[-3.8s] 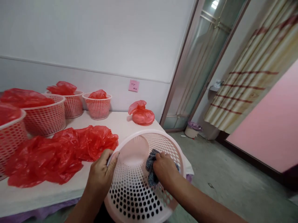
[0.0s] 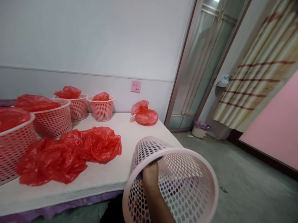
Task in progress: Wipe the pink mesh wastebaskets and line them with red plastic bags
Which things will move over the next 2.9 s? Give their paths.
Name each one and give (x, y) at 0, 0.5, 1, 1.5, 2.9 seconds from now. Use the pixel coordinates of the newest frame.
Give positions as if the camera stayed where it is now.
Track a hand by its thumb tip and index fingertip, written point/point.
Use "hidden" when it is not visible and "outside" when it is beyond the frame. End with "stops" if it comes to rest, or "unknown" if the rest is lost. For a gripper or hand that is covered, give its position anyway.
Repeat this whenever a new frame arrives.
speckled grey cloth: (144, 168) (146, 167) (147, 179) (156, 188) (150, 170)
right hand: (142, 157)/(143, 151) (148, 175)/(144, 172) (152, 183)/(151, 186) (159, 198)/(162, 199) (157, 179)/(151, 176)

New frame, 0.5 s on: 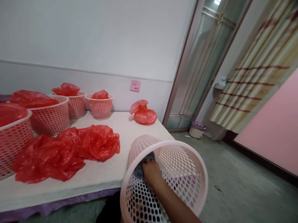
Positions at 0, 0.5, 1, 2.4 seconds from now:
speckled grey cloth: (143, 165) (144, 177) (154, 186) (147, 168)
right hand: (145, 173)/(142, 170) (150, 181)/(149, 183) (156, 195)/(158, 196) (154, 177)/(149, 174)

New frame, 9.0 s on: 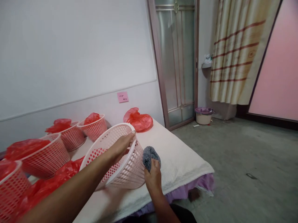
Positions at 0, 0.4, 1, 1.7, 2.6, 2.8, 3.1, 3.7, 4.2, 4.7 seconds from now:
pink mesh wastebasket: (117, 158) (116, 161) (117, 161) (109, 161) (113, 160) (114, 160) (117, 167) (119, 161) (119, 158) (118, 158)
speckled grey cloth: (151, 158) (150, 155) (149, 151) (135, 163) (136, 165) (141, 166) (154, 160) (152, 155) (151, 154) (122, 171)
left hand: (134, 130)/(137, 140) (104, 193)/(116, 187) (114, 167)/(115, 169) (121, 149)/(119, 158) unknown

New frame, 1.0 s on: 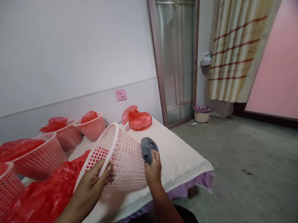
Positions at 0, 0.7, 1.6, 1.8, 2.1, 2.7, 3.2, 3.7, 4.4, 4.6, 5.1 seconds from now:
pink mesh wastebasket: (116, 161) (107, 162) (112, 161) (113, 161) (116, 167) (119, 161) (118, 159) (117, 158) (112, 163) (111, 165) (110, 171)
speckled grey cloth: (149, 150) (136, 162) (137, 166) (142, 166) (155, 160) (153, 154) (151, 153) (122, 172) (133, 176) (142, 171) (142, 154)
left hand: (113, 168)/(114, 170) (121, 149)/(119, 158) unknown
right hand: (148, 161)/(146, 148) (131, 178)/(129, 163) (123, 181)/(134, 162) (133, 172)/(138, 160) (148, 161)/(151, 154) (151, 161)/(150, 152) (143, 169)/(142, 154) (116, 199)/(115, 178) (134, 175)/(130, 165) (140, 168)/(141, 160) (144, 168)/(144, 152)

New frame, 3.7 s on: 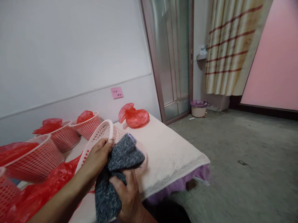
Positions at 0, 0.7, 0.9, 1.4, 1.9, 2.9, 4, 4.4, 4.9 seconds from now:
pink mesh wastebasket: (111, 157) (105, 163) (104, 165) (105, 170) (105, 169) (101, 168) (107, 162) (112, 162) (113, 164)
speckled grey cloth: (117, 170) (129, 174) (138, 169) (139, 152) (133, 159) (129, 166) (132, 177) (150, 165) (151, 148)
left hand: (117, 138)/(116, 145) (128, 139)/(131, 140) (132, 171)/(136, 157) (113, 195)/(120, 181) (114, 200)/(127, 187) (116, 158)/(118, 160) (128, 146)/(137, 148) (135, 204)/(138, 170) (113, 187)/(118, 189)
right hand: (111, 198)/(110, 178) (129, 173)/(125, 163) (136, 166)/(136, 158) (141, 165)/(141, 150) (132, 175)/(130, 158) (126, 178)/(123, 166) (127, 176)/(126, 171) (141, 162)/(144, 159) (150, 157)/(150, 147)

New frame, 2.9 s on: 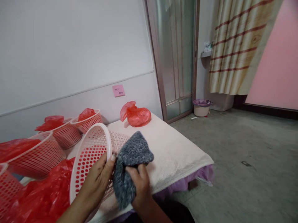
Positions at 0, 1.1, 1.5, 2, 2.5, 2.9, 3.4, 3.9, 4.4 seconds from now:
pink mesh wastebasket: (102, 167) (109, 162) (113, 161) (115, 163) (121, 159) (112, 167) (115, 161) (112, 160) (113, 166)
speckled grey cloth: (131, 165) (135, 177) (152, 165) (153, 147) (123, 168) (132, 161) (146, 151) (123, 176) (156, 161)
left hand: (118, 157)/(120, 159) (131, 145)/(139, 147) (138, 205)/(140, 170) (115, 187)/(120, 189) (114, 164)/(113, 160) (111, 154)/(114, 159) (100, 145)/(107, 141) (109, 139)/(120, 140) (127, 214)/(135, 189)
right hand: (128, 178)/(125, 165) (129, 175)/(128, 170) (144, 161)/(146, 159) (153, 156)/(153, 146) (124, 180)/(118, 170) (129, 178)/(127, 165) (143, 164)/(140, 157) (118, 195)/(117, 176) (145, 164)/(150, 155)

